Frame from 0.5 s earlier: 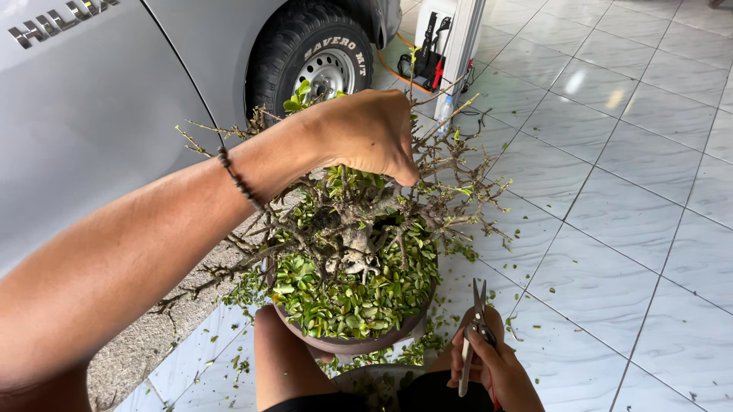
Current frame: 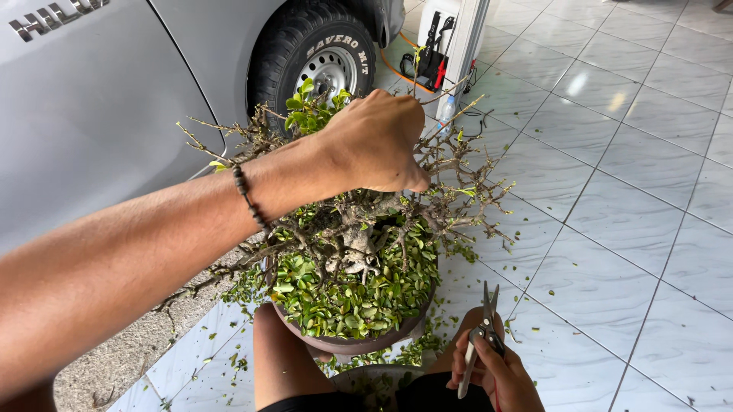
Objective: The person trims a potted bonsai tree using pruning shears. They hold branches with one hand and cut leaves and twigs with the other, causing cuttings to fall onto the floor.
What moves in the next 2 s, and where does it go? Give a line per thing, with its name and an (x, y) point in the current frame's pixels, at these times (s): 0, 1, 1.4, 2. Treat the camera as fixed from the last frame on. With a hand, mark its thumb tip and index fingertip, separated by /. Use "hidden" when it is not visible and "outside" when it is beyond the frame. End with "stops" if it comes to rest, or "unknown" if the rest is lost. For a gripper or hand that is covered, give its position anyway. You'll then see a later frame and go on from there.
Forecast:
metal pruning shears: (486, 332) (510, 344) (514, 346) (515, 352)
left hand: (424, 190)/(392, 162) (373, 194)/(425, 204) (374, 181)/(416, 194) (437, 218)/(449, 219)
right hand: (476, 335)/(458, 344) (488, 353)/(476, 348) (492, 357)/(481, 350) (493, 360)/(478, 356)

